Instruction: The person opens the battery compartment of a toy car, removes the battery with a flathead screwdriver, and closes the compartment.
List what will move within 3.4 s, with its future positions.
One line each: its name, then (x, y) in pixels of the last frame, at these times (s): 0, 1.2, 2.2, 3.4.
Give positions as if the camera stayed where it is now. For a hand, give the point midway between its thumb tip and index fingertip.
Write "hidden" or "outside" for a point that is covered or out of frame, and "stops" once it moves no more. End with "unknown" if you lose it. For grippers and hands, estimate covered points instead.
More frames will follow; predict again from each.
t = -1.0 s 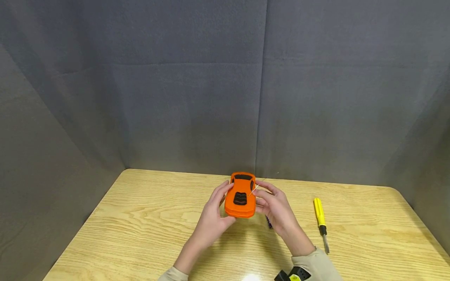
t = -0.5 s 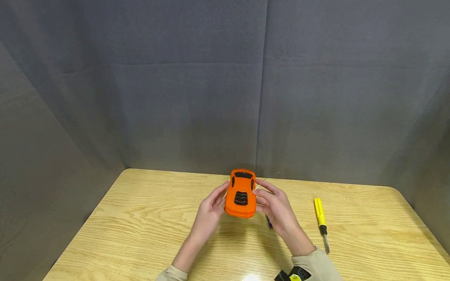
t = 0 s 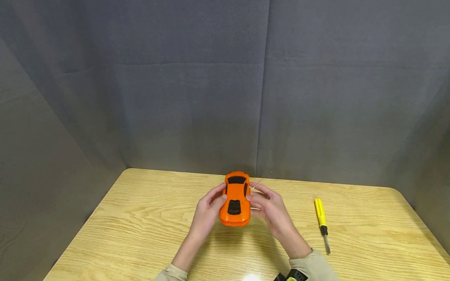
orange toy car: (236, 200) (233, 206) (236, 213) (236, 215)
left hand: (227, 187) (228, 194) (232, 204) (232, 207)
right hand: (249, 187) (243, 196) (246, 201) (244, 203)

